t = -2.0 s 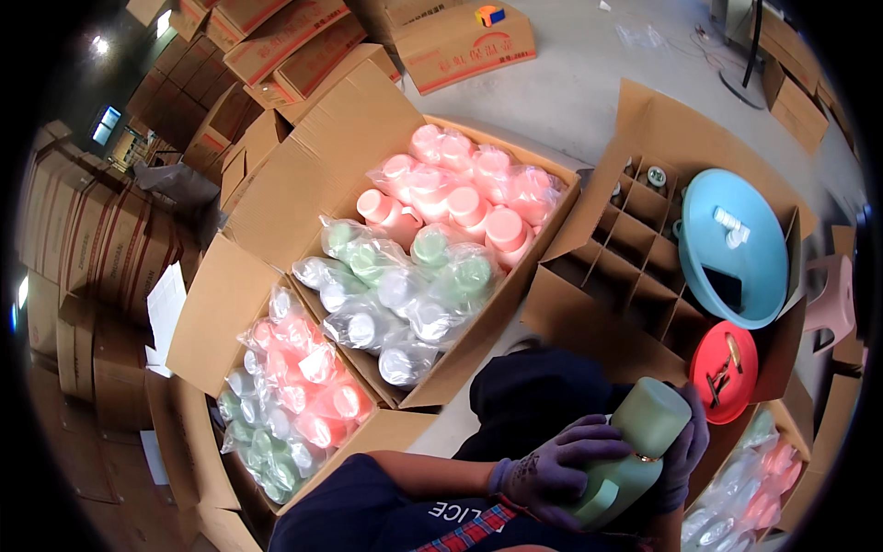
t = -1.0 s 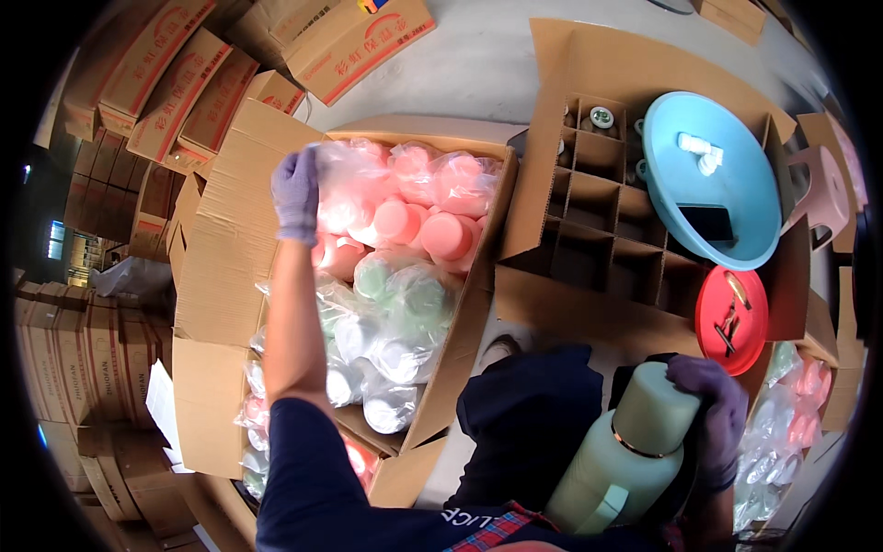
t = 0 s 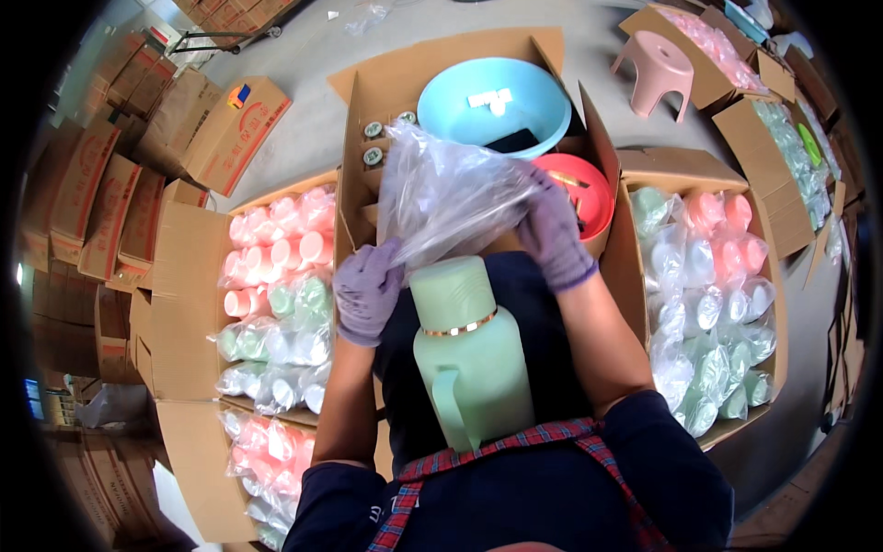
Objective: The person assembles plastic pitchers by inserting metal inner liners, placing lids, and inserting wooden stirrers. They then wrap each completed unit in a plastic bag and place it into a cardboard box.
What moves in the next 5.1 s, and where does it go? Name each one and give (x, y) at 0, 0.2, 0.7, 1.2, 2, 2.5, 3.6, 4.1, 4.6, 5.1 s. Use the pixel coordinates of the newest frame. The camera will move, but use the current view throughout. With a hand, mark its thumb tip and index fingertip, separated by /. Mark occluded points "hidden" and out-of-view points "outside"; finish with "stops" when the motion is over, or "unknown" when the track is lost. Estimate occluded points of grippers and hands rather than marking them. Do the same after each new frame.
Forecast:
green pitcher: (469, 356) (469, 356) (469, 356) (486, 365) (473, 366) (209, 318) (265, 306) (265, 306) hidden hidden
clear plastic bag: (448, 196) (442, 258) (476, 300) (461, 311) (453, 360) (214, 310) (266, 304) (266, 304) hidden hidden
pink pitcher body: (257, 302) (257, 302) (257, 302) (257, 302) (257, 302) (257, 302) (247, 309) (236, 309) (303, 288) (547, 298)
pink cup-shaped lid: (236, 302) (236, 302) (236, 302) (236, 302) (236, 302) hidden (231, 308) (216, 314) (243, 347) (468, 373)
pink round base with black center: hidden hidden hidden hidden hidden hidden hidden hidden (342, 232) (605, 242)
left hand: (385, 258)/(380, 235) (383, 322)/(379, 301) (448, 424)/(411, 391) (441, 385)/(416, 350) (424, 421)/(418, 395) (222, 338)/(219, 340) (250, 300)/(248, 297) (247, 301)/(243, 296) (246, 317)/(243, 318) (481, 418)/(445, 362)
right hand: (512, 175)/(502, 160) (488, 282)/(482, 248) (538, 395)/(543, 382) (479, 413)/(475, 406) (585, 429)/(572, 420) (562, 337)/(550, 332) (518, 260)/(518, 273) (536, 276)/(534, 292) (434, 309)/(433, 231) (624, 245)/(603, 258)

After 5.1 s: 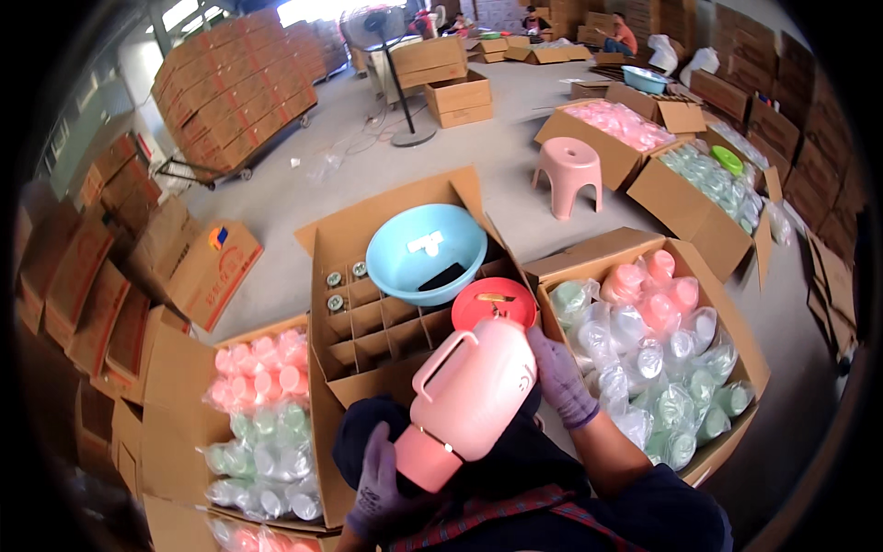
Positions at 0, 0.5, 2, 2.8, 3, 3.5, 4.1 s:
pink pitcher body: (476, 389) (458, 454) (423, 457) stops
pink cup-shaped lid: (426, 458) (342, 432) (475, 314) stops
pink round base with black center: (506, 335) hidden hidden (370, 346) (367, 339) (371, 333) (420, 320)
left hand: (441, 489)/(396, 439) (357, 465)/(315, 403) (307, 421)/(325, 404) (364, 345)/(363, 321) (365, 342)/(360, 312) (371, 348)/(362, 311) (373, 374)/(365, 331)
right hand: (525, 334)/(516, 349) (472, 414)/(465, 396) (458, 400)/(457, 357) (387, 366)/(379, 331) (385, 362)/(384, 320) (380, 349)/(387, 301) (421, 327)/(434, 304)

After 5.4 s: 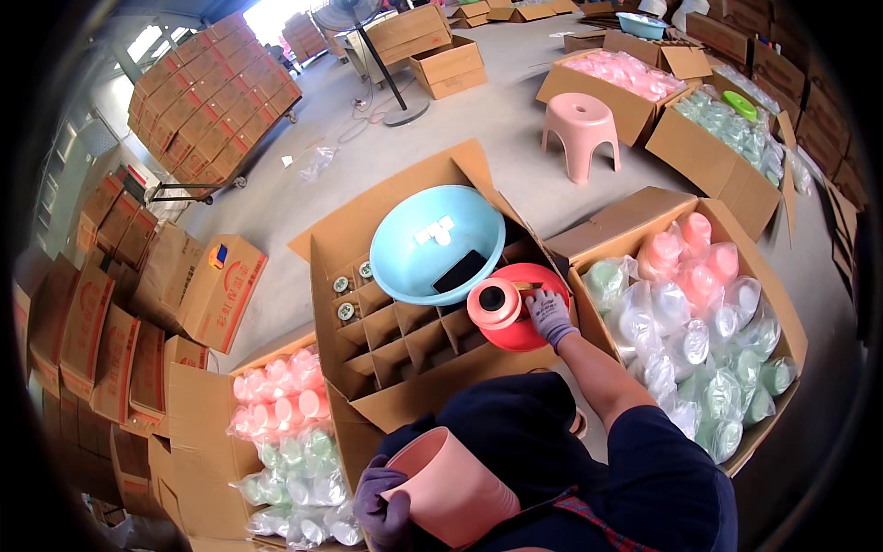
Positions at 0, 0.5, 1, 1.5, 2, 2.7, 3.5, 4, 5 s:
pink pitcher body: (453, 489) (451, 488) (451, 490) (450, 488) (448, 489) (444, 485) (420, 445) stops
pink round base with black center: (494, 304) (494, 304) (494, 304) (494, 304) (494, 304) (494, 304) (493, 316) (484, 338) (494, 355)
left hand: (402, 491)/(400, 485) (400, 490)/(398, 484) (398, 492)/(397, 484) (402, 491)/(400, 481) (400, 492)/(398, 481) (409, 505)/(401, 487) (492, 332)/(496, 332) (474, 355)/(477, 333) (480, 366)/(483, 332)
right hand: (534, 310)/(532, 302) (532, 319)/(533, 311) (526, 325)/(528, 318) (540, 352)/(529, 331) (531, 319)/(535, 313) (537, 299)/(538, 291) (536, 312)/(536, 312) (519, 327)/(519, 320) (519, 340)/(512, 328)

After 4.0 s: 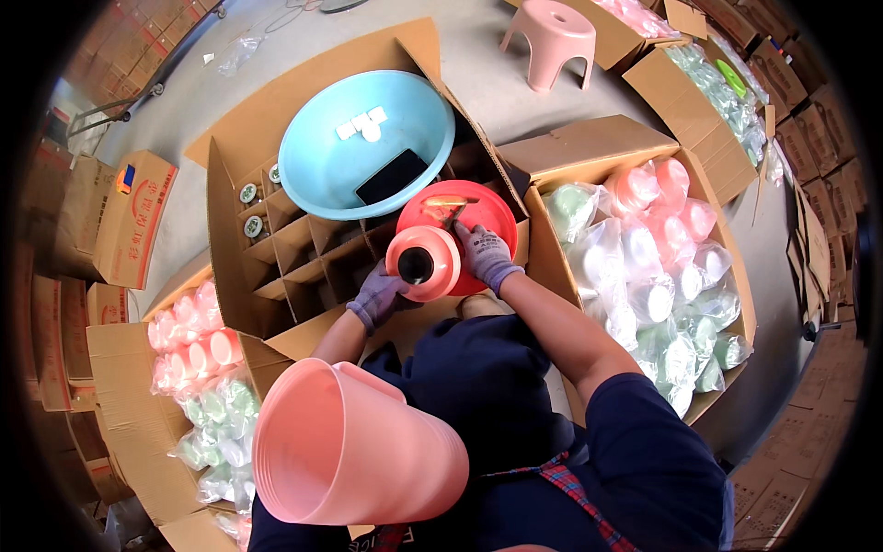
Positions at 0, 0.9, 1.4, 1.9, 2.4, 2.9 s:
pink pitcher body: (359, 444) (359, 444) (359, 444) (359, 444) (359, 444) (390, 524)
pink round base with black center: (422, 264) (435, 287) (420, 270) (392, 258) (431, 272) (489, 263)
left hand: (408, 282)/(411, 252) (416, 296)/(420, 251) (406, 292)/(407, 260) (375, 275)/(376, 248) (292, 316)/(321, 284) (292, 526)/(323, 500)
right hand: (461, 246)/(461, 237) (461, 261)/(453, 245) (444, 295)/(437, 280) (481, 255)/(487, 247) (464, 260)/(460, 263) (509, 255)/(509, 263)

